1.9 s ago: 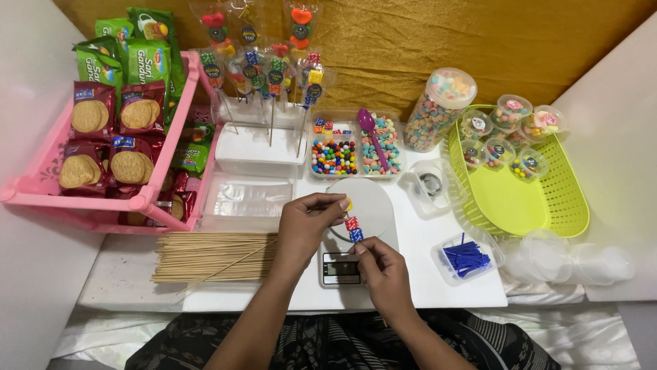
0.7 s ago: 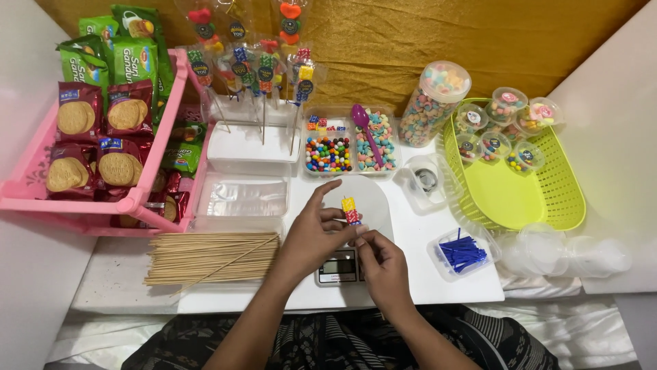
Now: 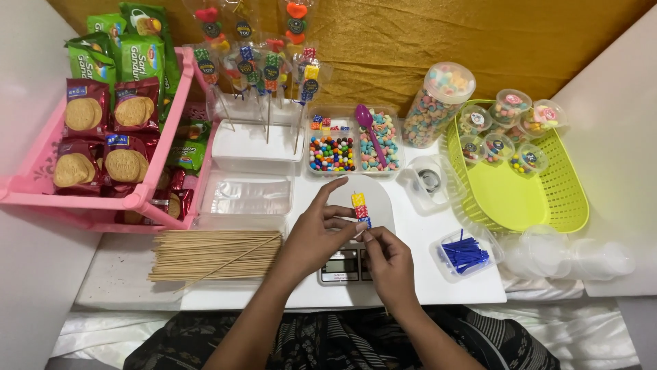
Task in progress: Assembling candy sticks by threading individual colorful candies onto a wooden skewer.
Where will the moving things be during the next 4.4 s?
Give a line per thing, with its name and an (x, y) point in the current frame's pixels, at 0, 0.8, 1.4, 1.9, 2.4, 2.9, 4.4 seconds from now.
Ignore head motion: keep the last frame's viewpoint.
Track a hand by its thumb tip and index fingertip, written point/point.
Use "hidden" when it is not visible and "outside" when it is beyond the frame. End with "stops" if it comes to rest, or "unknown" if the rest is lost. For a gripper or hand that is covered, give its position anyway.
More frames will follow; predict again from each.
wooden skewer with yellow, red and blue dice candies: (362, 215) (369, 206) (366, 207) (352, 216) (355, 212) (345, 230) (374, 210)
small clear plastic bag: hidden hidden (269, 206) (273, 234) hidden hidden (342, 204)
left hand: (364, 225)/(348, 179) (257, 194)/(260, 182) (273, 189)/(285, 186) (305, 208)/(313, 211) (252, 175)/(252, 172) (313, 216)/(336, 208) (352, 215)/(356, 203)

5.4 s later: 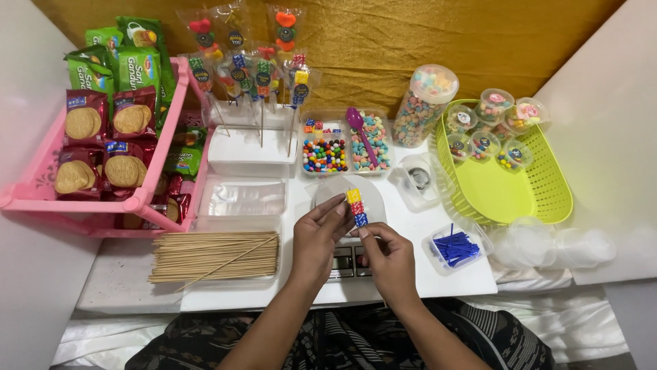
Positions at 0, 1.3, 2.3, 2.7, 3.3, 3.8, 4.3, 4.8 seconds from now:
wooden skewer with yellow, red and blue dice candies: (358, 211) (341, 222) (338, 223) (343, 219) (338, 208) (330, 194) (316, 187) (318, 184)
small clear plastic bag: (331, 203) (304, 197) (319, 203) (337, 210) (336, 203) (333, 196) (323, 192) (323, 189)
left hand: (344, 207)/(345, 196) (305, 186)/(305, 183) (318, 194)/(317, 186) (346, 211)/(339, 200) (355, 223)/(344, 210) (352, 225)/(345, 212) (331, 207)/(333, 204) (334, 209)/(335, 203)
right hand: (361, 231)/(351, 238) (350, 241)/(343, 246) (347, 242)/(340, 246) (356, 236)/(344, 241) (357, 236)/(346, 246) (354, 236)/(355, 256) (351, 241)/(347, 258) (350, 242)/(345, 257)

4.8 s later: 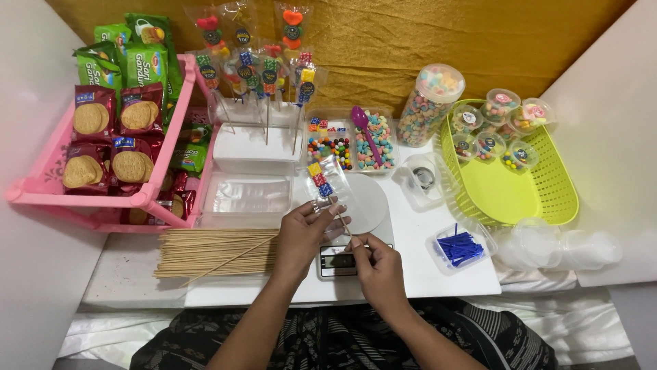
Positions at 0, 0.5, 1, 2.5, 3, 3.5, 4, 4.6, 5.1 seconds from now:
wooden skewer with yellow, red and blue dice candies: (322, 183) (324, 182) (328, 179) (327, 181) (326, 180) (328, 180) (328, 179) (355, 201) (347, 209)
small clear plastic bag: (327, 188) (328, 187) (326, 186) (323, 187) (325, 185) (328, 188) (330, 187) (353, 203) (346, 207)
left hand: (338, 208)/(339, 201) (339, 206)/(340, 201) (337, 208)/(339, 203) (337, 206)/(341, 203) (342, 210)/(346, 209) (345, 217)/(349, 212) (346, 220)/(349, 216) (366, 239)/(362, 234) (358, 231)/(343, 234)
right hand: (353, 241)/(348, 256) (354, 243)/(346, 255) (355, 242)/(346, 254) (353, 245)/(344, 256) (352, 244)/(345, 257) (353, 245)/(345, 256) (354, 242)/(349, 248) (359, 231)/(354, 228) (356, 242)/(350, 239)

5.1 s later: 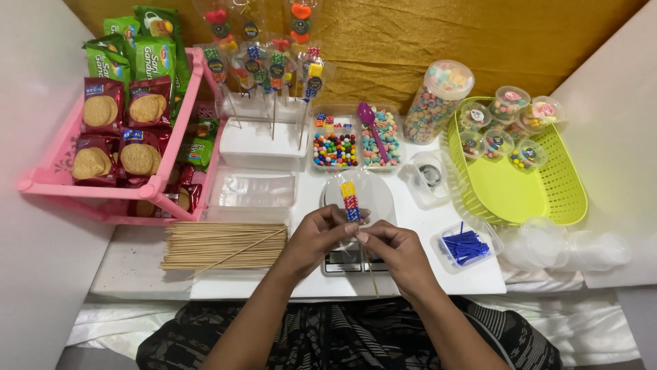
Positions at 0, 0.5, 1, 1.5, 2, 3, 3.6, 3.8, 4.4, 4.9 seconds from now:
wooden skewer with yellow, red and blue dice candies: (351, 205) (344, 216) (351, 212) (348, 210) (342, 207) (347, 217) (350, 213) (353, 211) (358, 207) (358, 208)
left hand: (361, 226)/(347, 229) (351, 241)/(364, 231) (352, 237)/(357, 229) (351, 233)/(349, 202) (350, 226)/(330, 219) (354, 238)/(354, 207) (355, 234)/(331, 230) (356, 231)/(339, 214) (367, 228)/(376, 226) (371, 228)/(369, 248)
right hand: (360, 237)/(353, 235) (355, 249)/(348, 247) (358, 249)/(351, 241) (359, 250)/(363, 237) (346, 256)/(355, 238) (367, 241)/(339, 257) (361, 243)/(358, 254) (362, 245)/(356, 247) (364, 243)/(359, 251) (364, 246)/(359, 242)

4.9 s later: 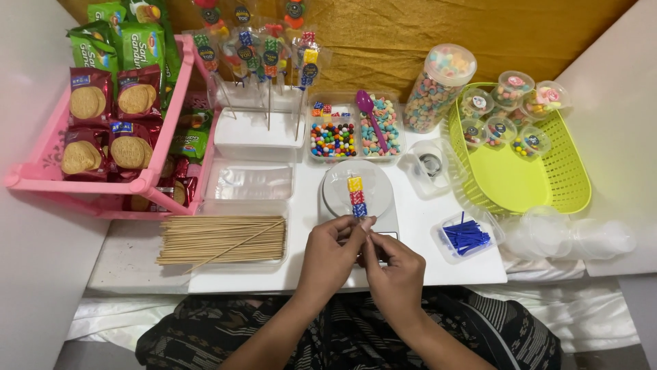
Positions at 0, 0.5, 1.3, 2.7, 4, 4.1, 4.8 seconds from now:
wooden skewer with yellow, red and blue dice candies: (358, 200) (339, 192) (355, 197) (369, 209) (389, 225) stops
small clear plastic bag: (356, 195) (339, 189) (356, 193) (371, 205) (391, 220) stops
blue twist tie: (462, 218) (465, 211) (468, 203) (351, 229) (363, 232) (363, 232) (379, 249)
left hand: (371, 220)/(370, 241) (343, 212)/(355, 220) (348, 220)/(363, 228) (357, 227)/(362, 231) (373, 238)/(368, 251) (372, 238)/(367, 251) (371, 246)/(361, 253)
right hand: (364, 239)/(359, 235) (438, 218)/(432, 214) (462, 215)/(469, 215) (374, 233)/(392, 219) (380, 246)/(363, 240) (378, 245)/(366, 242) (379, 248)/(378, 259)

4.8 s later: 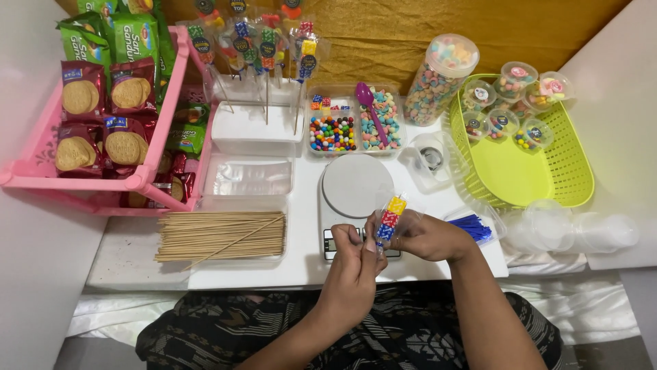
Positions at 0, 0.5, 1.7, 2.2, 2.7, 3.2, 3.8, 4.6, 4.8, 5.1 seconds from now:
wooden skewer with yellow, red and blue dice candies: (389, 222) (393, 226) (366, 212) (354, 213) (354, 214) (356, 217) (363, 224) (357, 221) (356, 221) (363, 224)
small clear plastic bag: (391, 217) (395, 220) (368, 205) (355, 208) (355, 209) (357, 211) (364, 217) (357, 215) (357, 215) (365, 218)
blue twist tie: (379, 245) (381, 248) (360, 231) (354, 232) (353, 233) (356, 235) (361, 240) (365, 237) (365, 236) (363, 242)
left hand: (370, 242)/(361, 249) (372, 251)/(364, 254) (355, 235)/(353, 236) (351, 237)/(351, 235) (351, 237)/(353, 238) (353, 238)/(356, 239) (358, 244)/(361, 242) (355, 241)/(361, 235) (354, 242)/(360, 236) (359, 243)/(360, 246)
right hand: (379, 243)/(378, 254) (382, 239)/(371, 241) (366, 227)/(354, 203) (361, 223)/(363, 209) (359, 223)/(361, 209) (363, 224)/(351, 224) (366, 227)/(360, 232) (367, 220)/(357, 216) (371, 216)/(372, 222) (364, 221)/(363, 233)

